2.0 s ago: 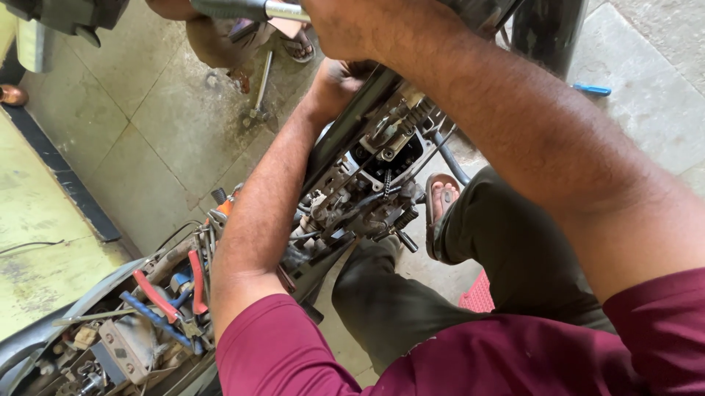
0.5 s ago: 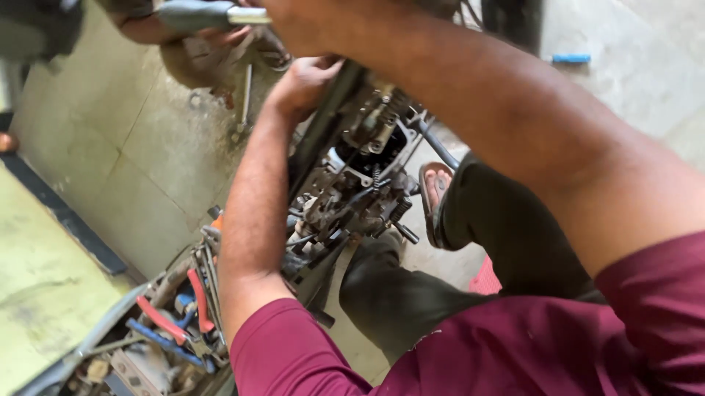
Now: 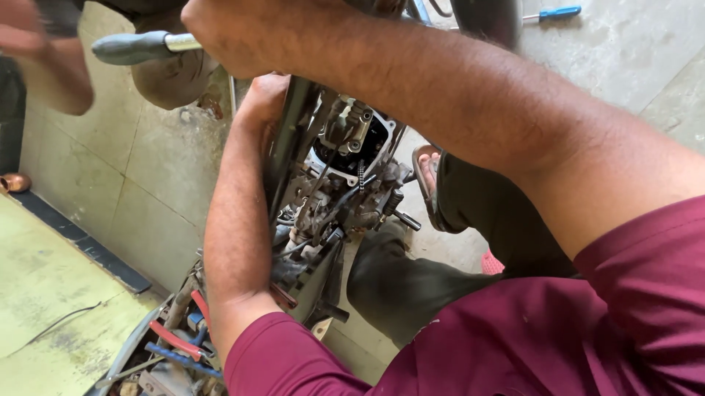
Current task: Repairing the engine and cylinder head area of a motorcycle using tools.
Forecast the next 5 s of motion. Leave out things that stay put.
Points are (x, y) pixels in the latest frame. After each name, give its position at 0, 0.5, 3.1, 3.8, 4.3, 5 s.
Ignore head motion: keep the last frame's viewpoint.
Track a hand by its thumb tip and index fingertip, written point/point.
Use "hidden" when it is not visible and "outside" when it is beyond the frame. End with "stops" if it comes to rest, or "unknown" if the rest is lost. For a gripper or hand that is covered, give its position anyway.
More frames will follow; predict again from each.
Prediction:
ratchet wrench with grey grip: (167, 47) (145, 66) hidden hidden hidden hidden

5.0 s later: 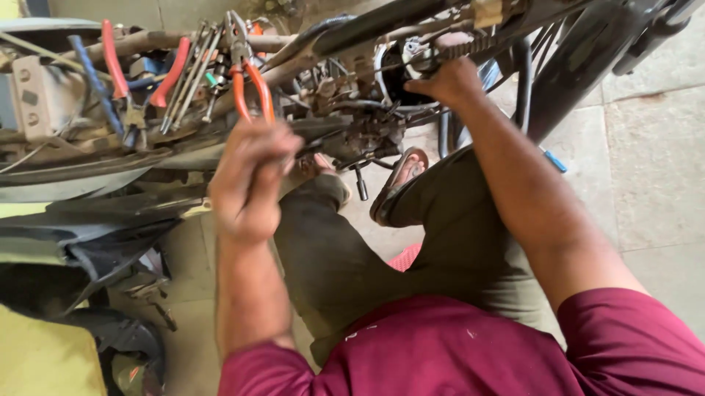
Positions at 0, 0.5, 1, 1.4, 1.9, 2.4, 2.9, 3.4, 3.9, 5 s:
brown-stained metal valve cover: hidden (465, 113) (339, 199) (36, 163) outside hidden hidden hidden hidden hidden
small silver bolt: hidden (254, 236) (288, 228) hidden hidden hidden hidden hidden hidden hidden
left hand: (279, 159)/(290, 146) (287, 224)/(272, 204) (309, 220)/(308, 207) (12, 182)/(31, 185) outside outside outside unknown
right hand: (406, 90)/(437, 84) (487, 100)/(453, 94) (358, 172)/(345, 178) (375, 197)/(368, 195) (403, 196)/(402, 197) (401, 201)/(405, 200) (404, 200)/(404, 195) (398, 204)/(395, 190) (385, 216)/(381, 193) (433, 113)/(437, 110)

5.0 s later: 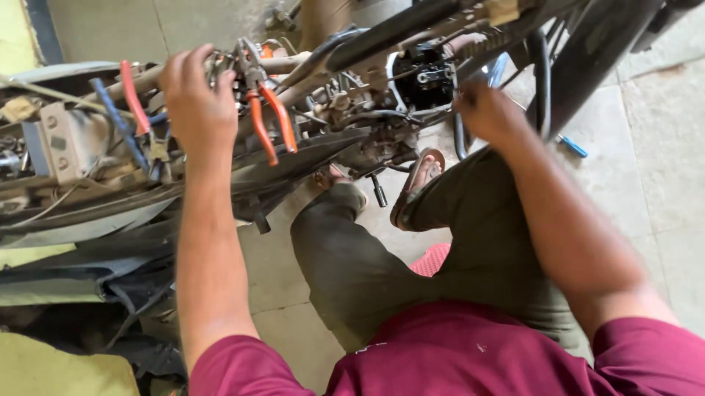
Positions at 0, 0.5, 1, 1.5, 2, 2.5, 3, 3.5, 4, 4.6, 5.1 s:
metal rocker arm: hidden hidden hidden hidden hidden hidden hidden (428, 114) (416, 176) (409, 183) (416, 185)
left hand: (230, 76)/(209, 52) (419, 105)/(415, 81) (413, 80)/(413, 92) (410, 82)/(407, 92) (404, 88)/(404, 85) (420, 75)/(414, 66) (426, 78)/(419, 73) (405, 116)/(406, 124) (399, 194)/(411, 199) (411, 207)/(406, 213) (409, 208)/(407, 216)
right hand: (456, 105)/(459, 100) (450, 67)/(460, 67) (448, 78)/(457, 72) (435, 84)/(442, 78) (432, 103)/(428, 82) (428, 114)/(423, 75) (430, 109)/(426, 74) (449, 111)/(437, 110) (433, 176)/(414, 162) (424, 176)/(407, 158) (441, 149)/(422, 162)

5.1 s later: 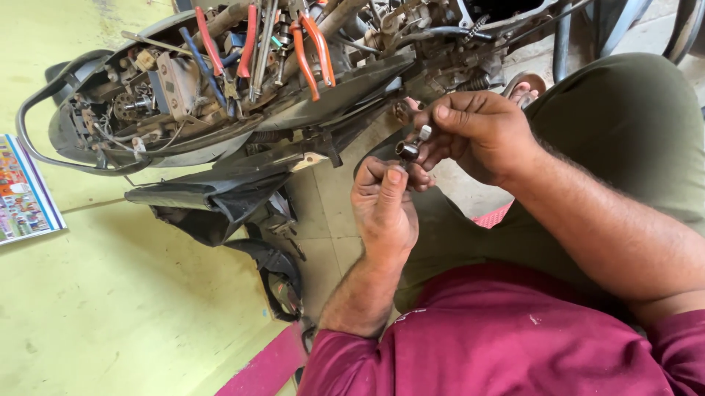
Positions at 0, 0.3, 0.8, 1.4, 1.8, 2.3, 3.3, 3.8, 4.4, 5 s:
metal rocker arm: (411, 147) (409, 147) (418, 163) (419, 167) (410, 160) (414, 160) (401, 151) (417, 119) (412, 121) (411, 127)
left hand: (395, 172)/(397, 180) (395, 173)/(396, 178) (416, 191)/(401, 187) (418, 196)/(402, 193) (400, 193)/(396, 188) (410, 190)/(399, 187) (384, 176)/(388, 178) (394, 139)/(404, 142) (404, 140)/(410, 149) (402, 144)/(412, 151)
right hand: (445, 107)/(424, 122) (450, 137)/(421, 121) (443, 150)/(438, 131) (451, 138)/(438, 133) (447, 141)/(431, 131) (442, 151)/(436, 132) (444, 138)/(427, 125) (442, 117)/(437, 96) (434, 115)/(432, 92) (439, 101)/(429, 103)

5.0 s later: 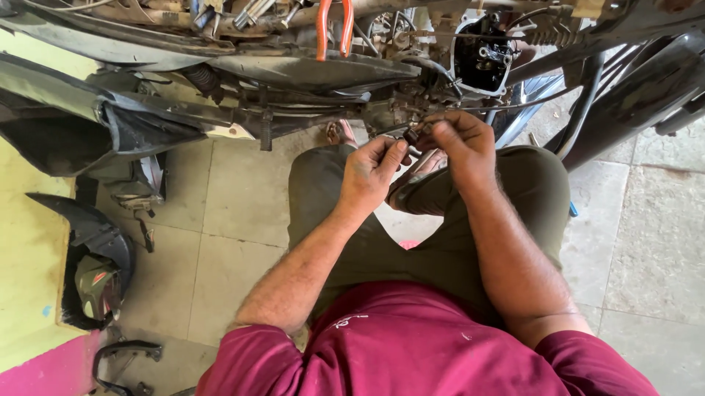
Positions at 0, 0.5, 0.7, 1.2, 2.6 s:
left hand: (405, 145)/(406, 155) (404, 143)/(409, 155) (378, 132)/(387, 143) outside/(119, 21) (87, 12)/(67, 7)
right hand: (443, 123)/(432, 122) (455, 111)/(438, 119) (453, 117)/(437, 122) (446, 126)/(436, 131) (483, 129)/(485, 138)

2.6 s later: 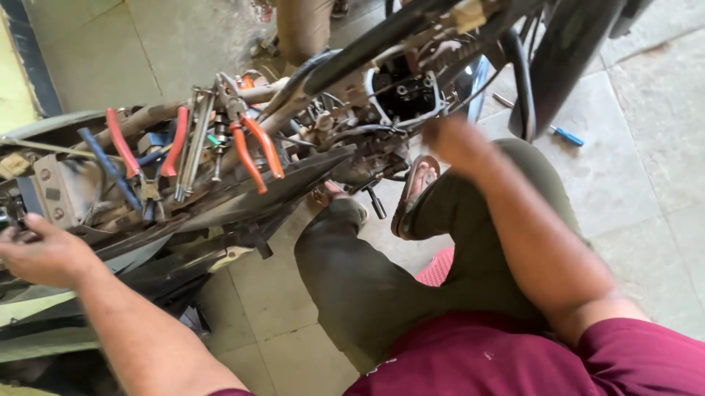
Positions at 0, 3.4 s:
left hand: (37, 224)/(18, 230) outside/(2, 194)

